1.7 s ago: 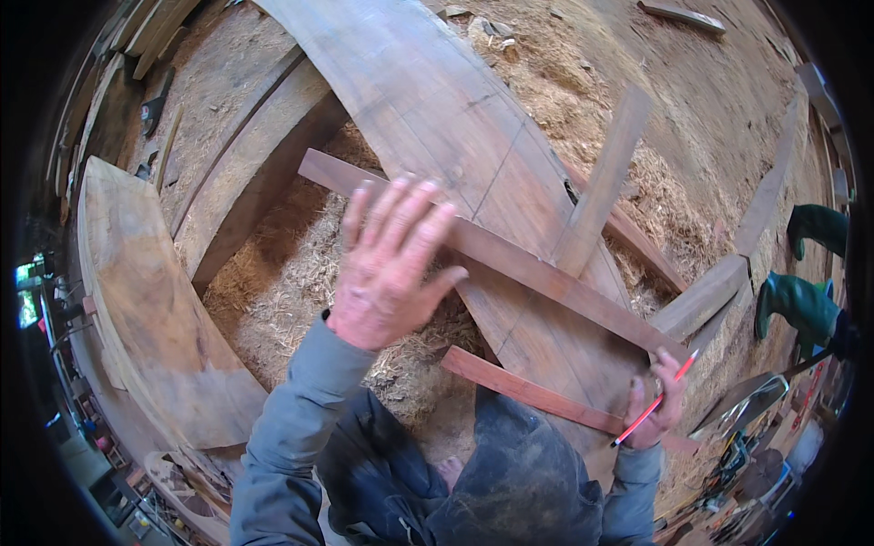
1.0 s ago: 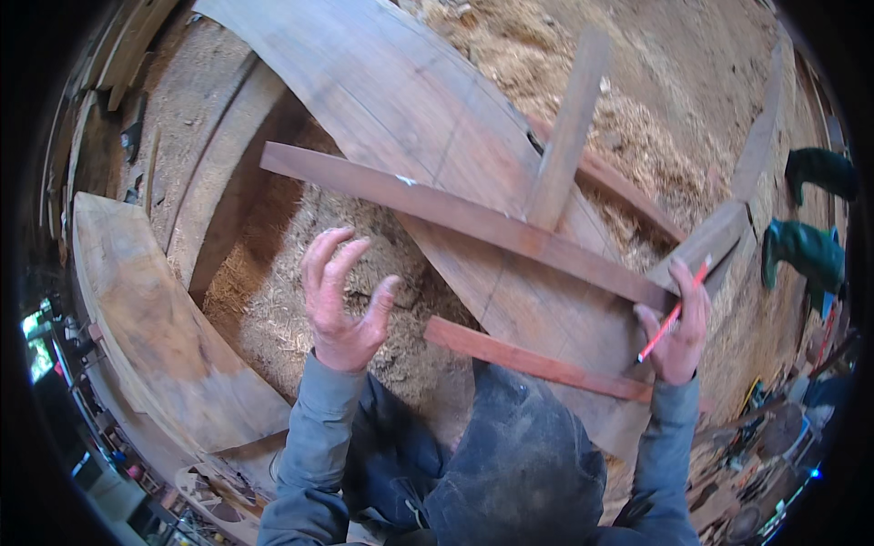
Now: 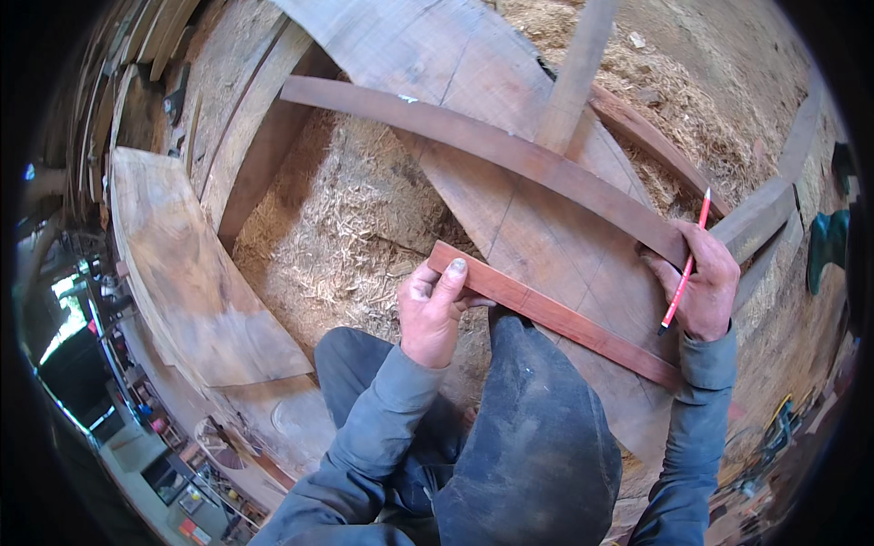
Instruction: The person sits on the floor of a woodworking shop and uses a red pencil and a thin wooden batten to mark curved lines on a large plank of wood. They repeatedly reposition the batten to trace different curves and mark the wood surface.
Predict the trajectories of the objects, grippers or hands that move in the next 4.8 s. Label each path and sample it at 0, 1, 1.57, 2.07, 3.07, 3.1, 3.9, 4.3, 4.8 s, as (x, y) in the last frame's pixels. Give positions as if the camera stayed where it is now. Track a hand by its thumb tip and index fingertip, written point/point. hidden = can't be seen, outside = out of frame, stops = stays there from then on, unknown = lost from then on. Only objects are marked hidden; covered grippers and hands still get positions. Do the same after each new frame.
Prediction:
red pencil: (688, 262) (687, 312) (665, 385) (673, 372) (680, 377) (679, 376) (674, 376) (670, 397) (627, 366)
thin reddish wooden batten: (574, 325) (562, 312) (569, 316) (572, 286) (583, 257) (582, 257) (575, 269) (574, 276) (583, 279)
T-shaped curved wooden template: (526, 158) (495, 210) (520, 216) stops
left hand: (457, 263)/(469, 260) (487, 258)/(495, 261) (438, 245)/(457, 251) (468, 247)/(479, 245) (480, 235)/(482, 241) (479, 234)/(482, 240) (475, 233)/(474, 242) (471, 234)/(469, 240) (465, 233)/(463, 237)
right hand: (652, 262)/(675, 227) (648, 304)/(672, 266) (628, 379)/(652, 355) (659, 349)/(669, 338) (680, 343)/(689, 338) (681, 342)/(689, 338) (674, 344)/(681, 342) (672, 414)/(678, 354) (607, 342)/(604, 321)

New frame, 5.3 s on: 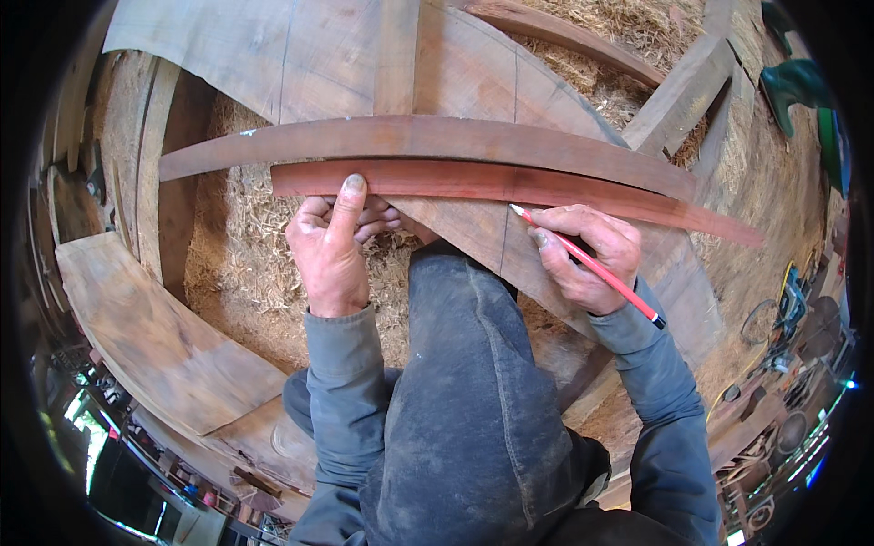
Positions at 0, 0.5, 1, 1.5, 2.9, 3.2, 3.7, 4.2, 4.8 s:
red pencil: (591, 263) (591, 271) (600, 279) (710, 269) (653, 294) (648, 244) (710, 207) (724, 172) (690, 130)
thin reddish wooden batten: (516, 184) (518, 186) (525, 188) (529, 189) (519, 192) (480, 212) (540, 17) (556, 21) (556, 16)
T-shaped curved wooden template: (403, 136) (403, 136) (403, 136) (403, 136) (403, 136) (403, 136) (403, 136) (351, 226) (323, 268)
left hand: (353, 178)/(357, 186) (350, 176)/(359, 188) (353, 178)/(360, 189) (351, 180)/(361, 190) (358, 183)/(368, 193) (322, 224)/(339, 219) (349, 160)/(305, 97) (286, 259)/(265, 213) (279, 309)/(249, 289)
right hand: (543, 233)/(537, 220) (542, 242)/(531, 230) (554, 257)/(544, 237) (710, 224)/(700, 196) (598, 256)/(613, 230) (592, 246)/(615, 180) (679, 170)/(690, 119) (680, 130)/(689, 102) (645, 99)/(653, 64)

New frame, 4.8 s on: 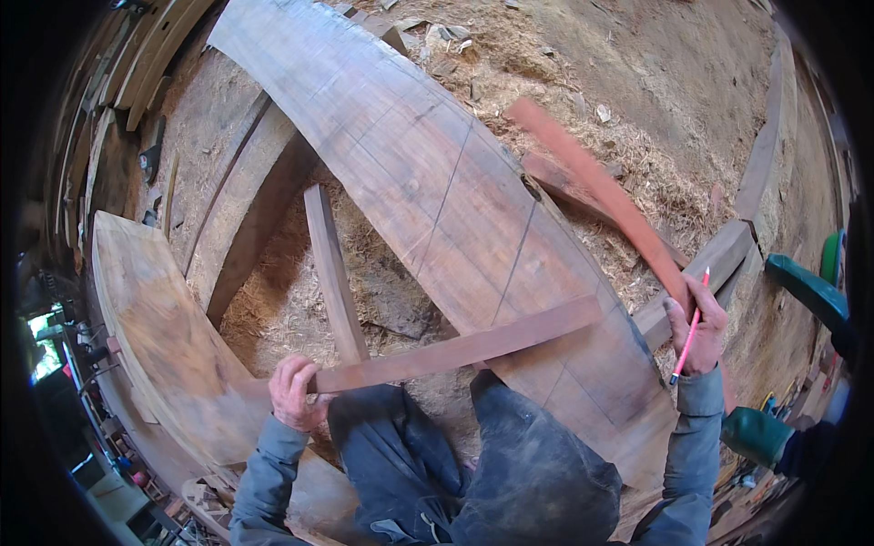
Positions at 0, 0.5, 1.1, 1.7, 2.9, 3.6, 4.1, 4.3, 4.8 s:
red pencil: (692, 329) (686, 329) (677, 302) (677, 305) (610, 263) (606, 266) (710, 325) (717, 323) (670, 327)
thin reddish wooden batten: (628, 218) (607, 230) (597, 250) (596, 243) (572, 228) (592, 236) (692, 230) (699, 221) (656, 283)
T-shaped curved wooden template: (389, 369) (329, 247) (279, 245) (284, 247) (284, 247) (278, 243) (411, 134) (490, 161) (525, 186)
left hand: (337, 388)/(316, 366) (281, 322)/(261, 306) (300, 301)/(273, 292) (495, 262)/(497, 200) (474, 373)/(474, 342) (282, 257)/(294, 270) (418, 149)/(408, 130) (492, 184)/(480, 144) (502, 206)/(542, 176)
right hand: (669, 302)/(683, 274) (657, 311)/(671, 280) (650, 291)/(660, 257) (653, 293)/(662, 258) (573, 248)/(580, 208) (568, 248)/(579, 212) (688, 281)/(699, 258) (693, 280)/(710, 254) (641, 292)/(651, 269)

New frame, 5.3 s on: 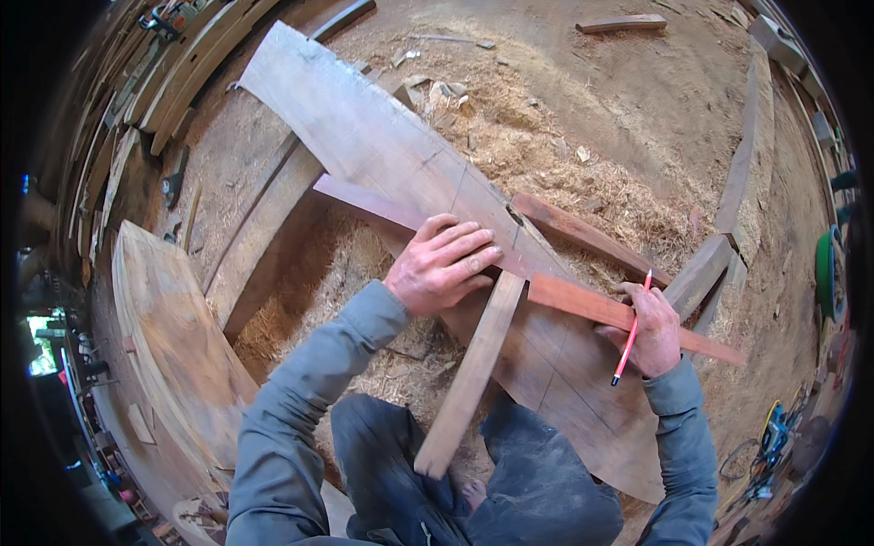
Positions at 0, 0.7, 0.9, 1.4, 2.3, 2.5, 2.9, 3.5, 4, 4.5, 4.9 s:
red pencil: (634, 332) (672, 327) (678, 327) (675, 331) (693, 277) (618, 244) (592, 243) stops
thin reddish wooden batten: (628, 318) (652, 288) (658, 290) (657, 296) (638, 208) (586, 220) (564, 217) (562, 216) (569, 219) stops
T-shaped curved wooden template: (508, 266) (530, 266) (534, 264) (536, 268) (508, 277) stops
left hand: (476, 271)/(497, 249) (502, 377)/(487, 375) (501, 378)/(486, 378) (495, 378)/(483, 378) (455, 354)/(443, 342) (380, 232)/(368, 222) (441, 179)/(432, 119) (448, 191)/(436, 122) stops
right hand: (611, 332)/(624, 302) (640, 319)/(648, 286) (645, 322)/(653, 290) (640, 322)/(652, 293) (643, 227)/(656, 226) (580, 222)/(605, 230) (549, 215)/(573, 220) (547, 212)/(562, 219) stops

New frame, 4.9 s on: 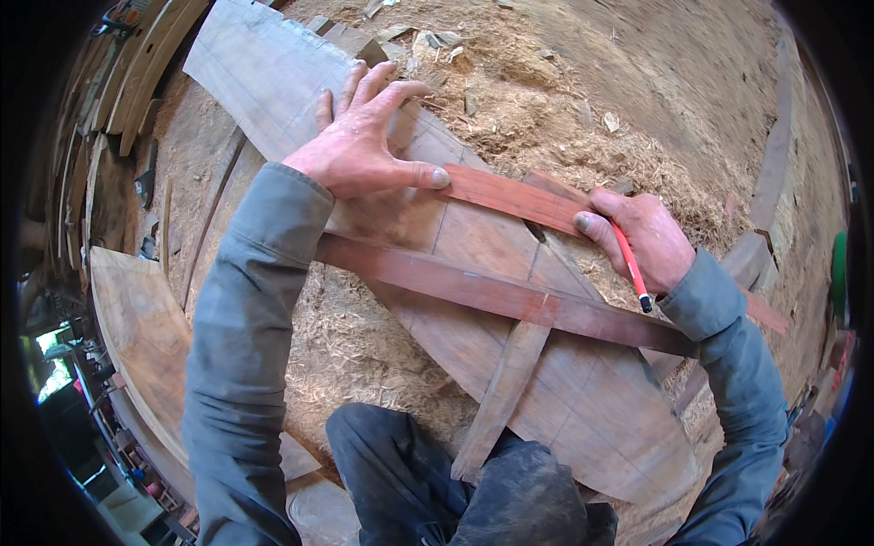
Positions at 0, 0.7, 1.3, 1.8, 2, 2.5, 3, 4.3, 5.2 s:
red pencil: (630, 263) (627, 268) (632, 258) (630, 262) (629, 261) (702, 207) (766, 89) (632, 270) (728, 316)
thin reddish wooden batten: (608, 229) (604, 241) (610, 230) (614, 232) (612, 231) (627, 118) outside (612, 244) (633, 250)
right hand: (579, 220)/(597, 225) (578, 233)/(591, 237) (581, 220)/(596, 227) (582, 221)/(597, 228) (583, 220)/(600, 227) (635, 129)/(635, 130) outside (577, 236)/(588, 237) (706, 311)/(716, 270)

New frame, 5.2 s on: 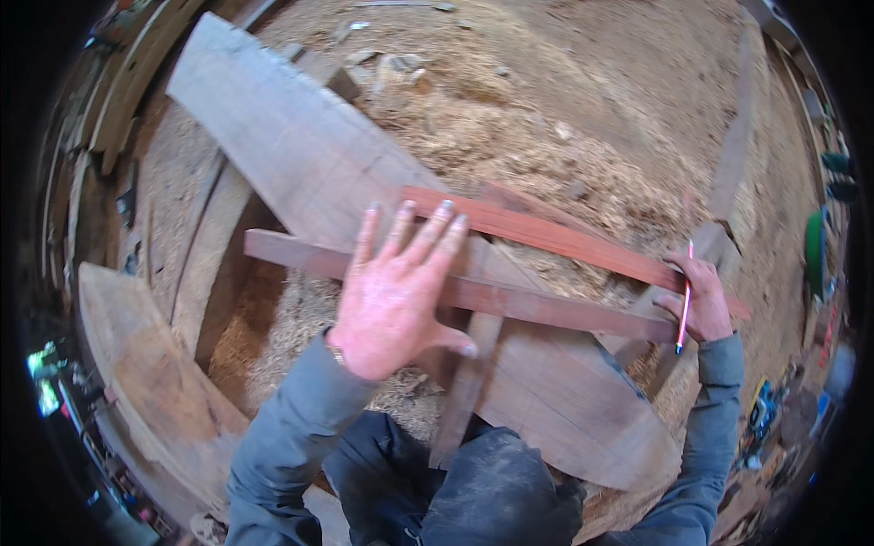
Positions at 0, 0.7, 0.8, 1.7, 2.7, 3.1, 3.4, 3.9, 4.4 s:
red pencil: (686, 300) (683, 294) (684, 294) (687, 292) (721, 323) (729, 305) (727, 307) (695, 281) (681, 265)
thin reddish wooden batten: (580, 246) (570, 238) (570, 239) (573, 228) (702, 179) (723, 176) (722, 175) (569, 189) (542, 219)
T-shaped curved wooden template: (478, 296) (478, 296) (478, 296) (478, 296) (483, 283) (485, 260) (492, 263) (484, 267) (484, 267)
left hand: (460, 351)/(459, 215) (466, 357)/(463, 218) (468, 356)/(464, 218) (451, 333)/(469, 204) (391, 292)/(403, 235) (397, 272)/(404, 217) (397, 274)/(402, 219) (403, 238)/(426, 178) (424, 260)/(423, 188)
right hand: (663, 298)/(669, 259) (664, 290)/(667, 259) (663, 290)/(667, 259) (670, 286)/(673, 256) (679, 327)/(685, 315) (694, 303)/(697, 294) (691, 307)/(693, 295) (659, 261)/(686, 261) (640, 269)/(671, 262)

